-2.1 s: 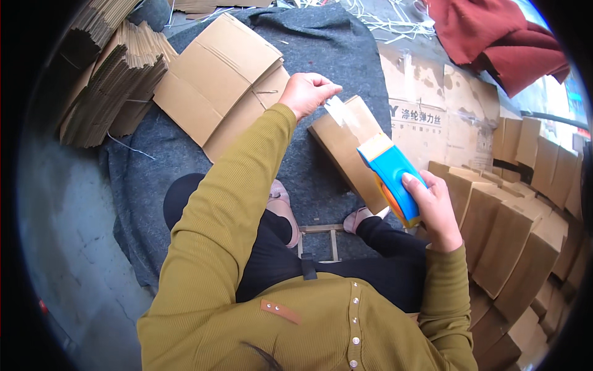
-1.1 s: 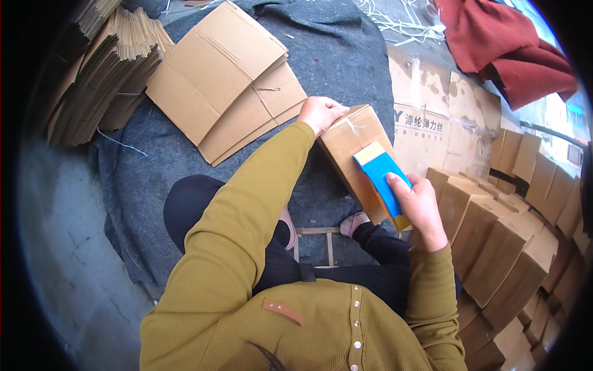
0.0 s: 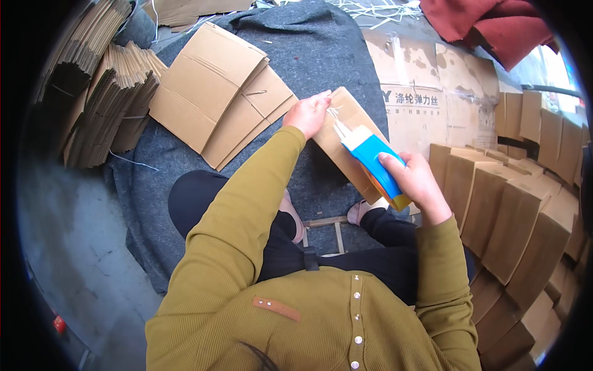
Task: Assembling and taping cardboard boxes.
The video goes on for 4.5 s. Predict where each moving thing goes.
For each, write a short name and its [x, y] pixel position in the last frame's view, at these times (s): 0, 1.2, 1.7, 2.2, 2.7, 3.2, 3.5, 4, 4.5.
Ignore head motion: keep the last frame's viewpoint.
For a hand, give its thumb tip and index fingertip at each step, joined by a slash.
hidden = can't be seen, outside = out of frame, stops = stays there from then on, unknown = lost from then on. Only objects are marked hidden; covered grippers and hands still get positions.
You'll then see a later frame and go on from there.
blue and orange tape dispenser: [375, 165] [412, 225] [407, 220] [401, 211] [403, 213] [397, 207] [398, 208] [387, 194] [383, 205]
assembled brown cardboard box: [350, 141] [352, 147] [360, 149] [363, 148] [368, 148] [369, 151] [368, 150] stops
left hand: [328, 99]/[327, 94] [314, 93]/[315, 93] [321, 98]/[319, 86] [372, 168]/[356, 131] [378, 188]/[382, 157] [367, 191]/[383, 158] [361, 190]/[384, 161] [354, 182]/[384, 157] [353, 185]/[381, 159]
right hand: [382, 157]/[387, 171] [422, 232]/[421, 231] [415, 225]/[417, 227] [408, 214]/[411, 218] [409, 212]/[408, 213] [403, 207]/[403, 204] [403, 205]/[403, 206] [398, 186]/[395, 186] [364, 185]/[381, 170]

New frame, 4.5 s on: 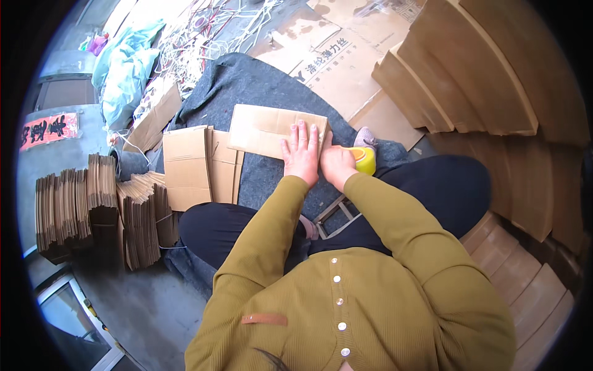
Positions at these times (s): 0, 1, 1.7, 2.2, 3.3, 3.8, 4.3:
blue and orange tape dispenser: [359, 160] [314, 167] hidden [476, 169] [319, 94] [312, 95] [303, 96]
assembled brown cardboard box: [276, 133] [255, 113] hidden hidden hidden hidden hidden
stack of flattened cardboard boxes: [200, 167] [200, 167] [200, 167] [200, 167] [203, 168] [206, 159] [214, 151]
left hand: [310, 165]/[311, 128] [217, 130]/[210, 128] unknown
right hand: [326, 157]/[331, 134] [306, 150]/[321, 127] unknown

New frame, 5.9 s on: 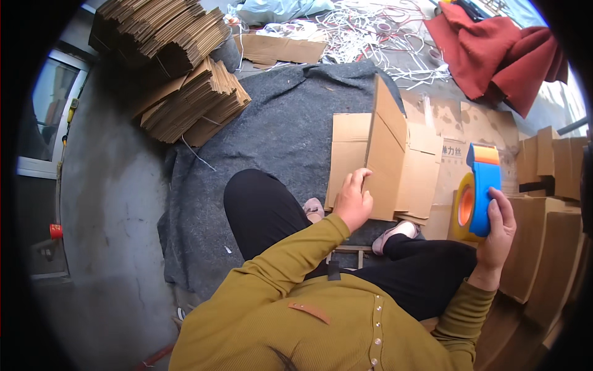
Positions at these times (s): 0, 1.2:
blue and orange tape dispenser: [476, 193] [431, 198]
single flattened cardboard box: [386, 148] [416, 167]
left hand: [365, 192]/[367, 169] [400, 189]/[419, 164]
right hand: [494, 204]/[493, 189] [425, 179]/[423, 176]

